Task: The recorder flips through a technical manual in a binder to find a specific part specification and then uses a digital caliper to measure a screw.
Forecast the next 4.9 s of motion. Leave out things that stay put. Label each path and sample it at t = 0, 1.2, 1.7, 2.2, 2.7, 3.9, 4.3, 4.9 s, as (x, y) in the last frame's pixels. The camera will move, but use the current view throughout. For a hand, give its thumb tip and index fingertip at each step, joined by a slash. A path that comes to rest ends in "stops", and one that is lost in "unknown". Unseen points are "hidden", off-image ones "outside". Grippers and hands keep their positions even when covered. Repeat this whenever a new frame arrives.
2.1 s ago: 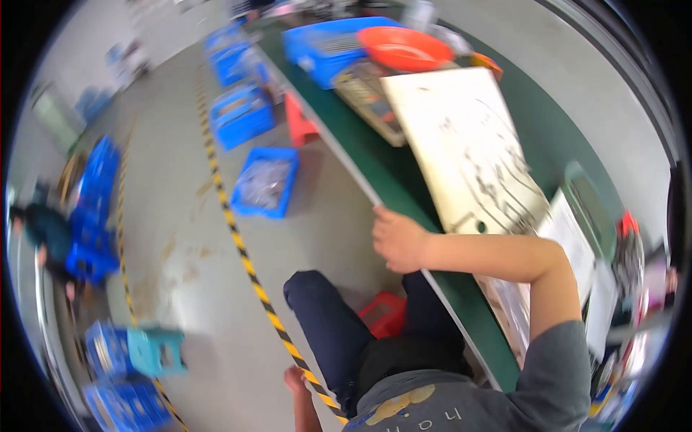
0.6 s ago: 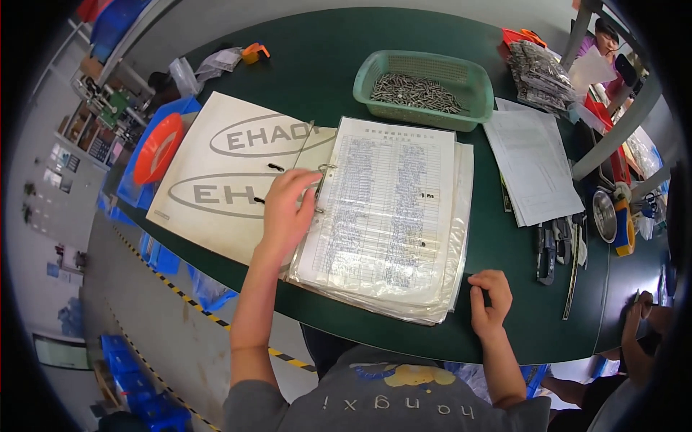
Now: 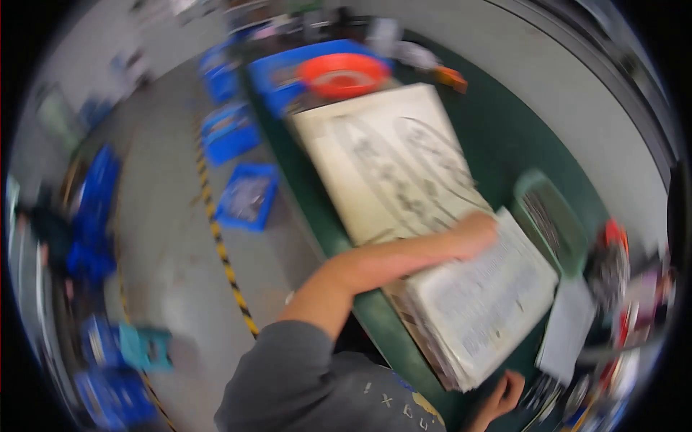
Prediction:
plastic-sleeved handwritten index pages: (484, 294) (509, 299) (493, 270) (402, 200) (422, 204) stops
left hand: (483, 246)/(481, 244) (494, 247)/(493, 248) (439, 200)/(448, 197) (367, 232)/(346, 201) (382, 264)/(373, 241) (367, 266)/(368, 250) (368, 271)/(368, 255) (365, 276)/(366, 261)
right hand: (505, 380)/(509, 374) (547, 348)/(538, 331) (504, 255)/(484, 244) (430, 233)/(436, 217) (463, 222)/(460, 219) (461, 226)/(465, 234) (466, 235)/(472, 239) (474, 263)/(478, 262)

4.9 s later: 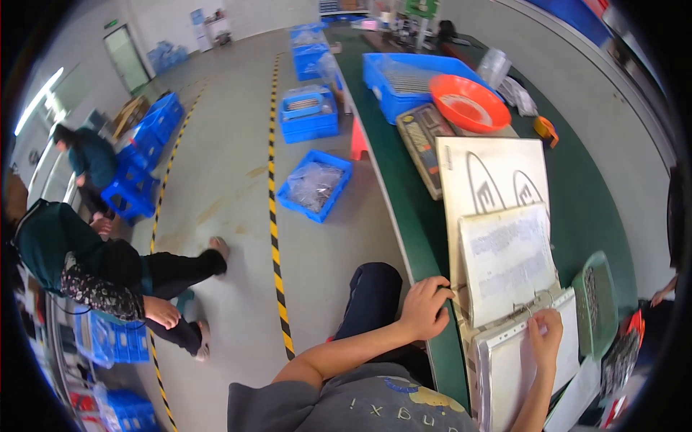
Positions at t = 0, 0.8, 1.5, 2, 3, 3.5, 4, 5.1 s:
loose white paper forms: (575, 397) (575, 397) (575, 397) (578, 404) hidden hidden (498, 321) (504, 313)
left hand: (442, 309)/(449, 295) (482, 337)/(502, 318) (482, 337)/(499, 313) (489, 339)/(505, 315) (465, 303)/(467, 292) (460, 282)/(468, 278) (441, 312)/(456, 305) (443, 304)/(451, 298)
right hand: (533, 321)/(536, 322) (530, 404)/(538, 403) (534, 428)/(542, 426) (537, 424)/(549, 416) (531, 147)/(526, 130) unknown

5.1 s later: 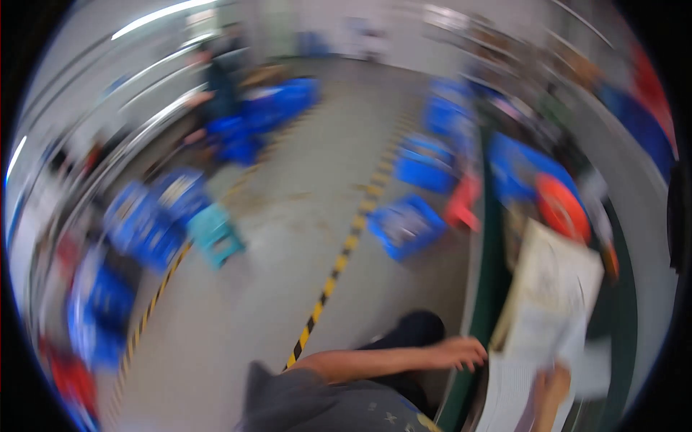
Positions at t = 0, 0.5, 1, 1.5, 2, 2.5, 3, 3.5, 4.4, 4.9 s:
loose white paper forms: (514, 394) (529, 369) (547, 332) (540, 401) (508, 395) outside hidden hidden hidden hidden
left hand: (477, 358)/(484, 358) (499, 339)/(503, 338) (572, 378)/(576, 364) (565, 355)/(585, 333) (570, 325)/(577, 319) (621, 280)/(618, 269) (587, 399)/(603, 386) (493, 372)/(510, 363) (513, 308)/(529, 279) (535, 302)/(536, 286)
right hand: (542, 375)/(554, 360) (564, 347)/(579, 337) (586, 374)/(597, 361) (569, 376)/(581, 373) (559, 375)/(575, 384) outside unknown

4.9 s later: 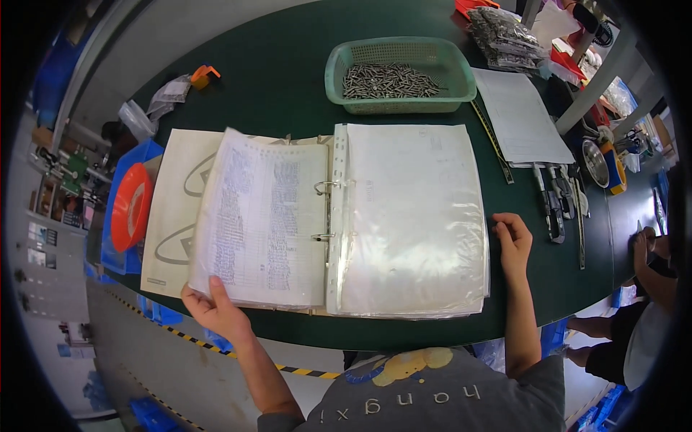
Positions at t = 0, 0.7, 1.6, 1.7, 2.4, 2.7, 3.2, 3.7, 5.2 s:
plastic-sleeved handwritten index pages: (263, 221) (372, 208) (401, 222) (407, 219) stops
left hand: (215, 276)/(200, 271) (420, 300)/(430, 283) (351, 217)/(353, 192) (356, 218)/(357, 195) (338, 230)/(340, 209) (338, 232)/(338, 210) (340, 231)/(342, 209) (343, 229)/(342, 207) (329, 243)/(326, 226)
right hand: (499, 224)/(495, 219) (436, 206)/(431, 187) (475, 222)/(465, 202) (474, 223)/(470, 207) (474, 227)/(478, 217) (475, 227)/(477, 217) (478, 227)/(481, 216) (479, 222)/(481, 213) (488, 226)/(492, 207)

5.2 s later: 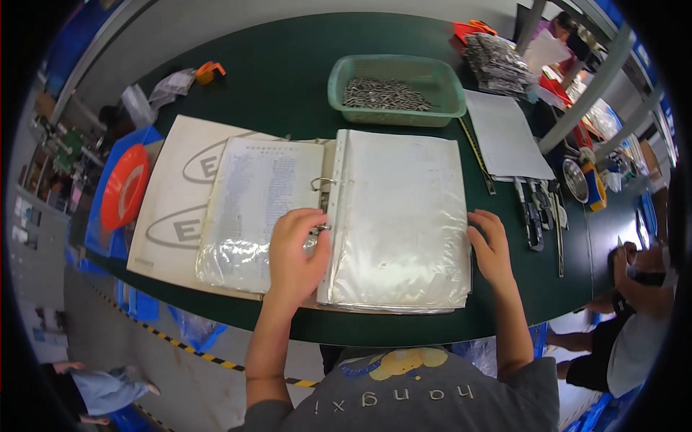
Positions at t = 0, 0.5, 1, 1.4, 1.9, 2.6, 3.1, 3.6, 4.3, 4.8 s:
bunch of plastic-sleeved manual pages: (398, 219) (402, 221) (403, 221) (399, 198) (272, 195) (253, 223) (257, 209) stops
bunch of plastic-sleeved manual pages: hidden hidden hidden hidden (398, 224) (398, 224) (398, 224) (398, 224) (417, 219) (390, 199)
left hand: (319, 237)/(318, 220) (337, 241)/(341, 233) (347, 216)/(350, 189) (342, 208)/(340, 179) (269, 230)/(274, 207) (233, 281)/(202, 274) (266, 269)/(226, 256) (319, 231)/(321, 222) (425, 321)/(424, 266) (359, 262)/(334, 234)
right hand: (468, 232)/(472, 215) (492, 205)/(475, 195) (470, 238)/(443, 260) (408, 215)/(387, 243) (312, 189)/(309, 196) (326, 234)/(318, 203) (461, 231)/(468, 209) (467, 244)/(466, 227) (464, 253)/(463, 219) (417, 221)/(399, 205)

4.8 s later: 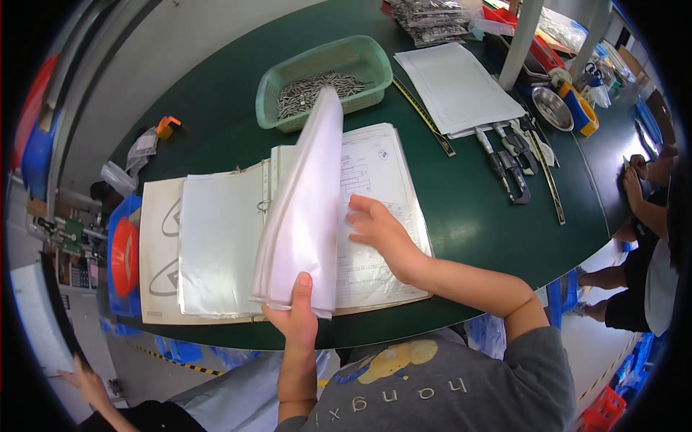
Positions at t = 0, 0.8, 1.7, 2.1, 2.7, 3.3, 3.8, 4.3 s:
bunch of plastic-sleeved manual pages: (305, 211) (197, 250) (218, 247) (218, 247) hidden hidden hidden hidden
bunch of plastic-sleeved manual pages: (378, 211) (378, 211) (352, 209) (298, 195) (196, 261) hidden hidden hidden
bunch of plastic-sleeved manual pages: hidden hidden (390, 189) (390, 189) (297, 196) (218, 247) stops
left hand: (304, 275)/(279, 253) (177, 301)/(165, 294) (384, 305)/(356, 262) (300, 284)/(276, 258) (288, 307)/(263, 279) (188, 307)/(188, 301) (244, 266)/(234, 245) (277, 239)/(271, 209)
right hand: (357, 218)/(345, 203) (238, 218)/(250, 215) (374, 243)/(361, 200) (339, 185)/(306, 207) (253, 190)/(247, 215) (253, 286)/(255, 246) (394, 171)/(391, 158) (428, 183)/(422, 173)

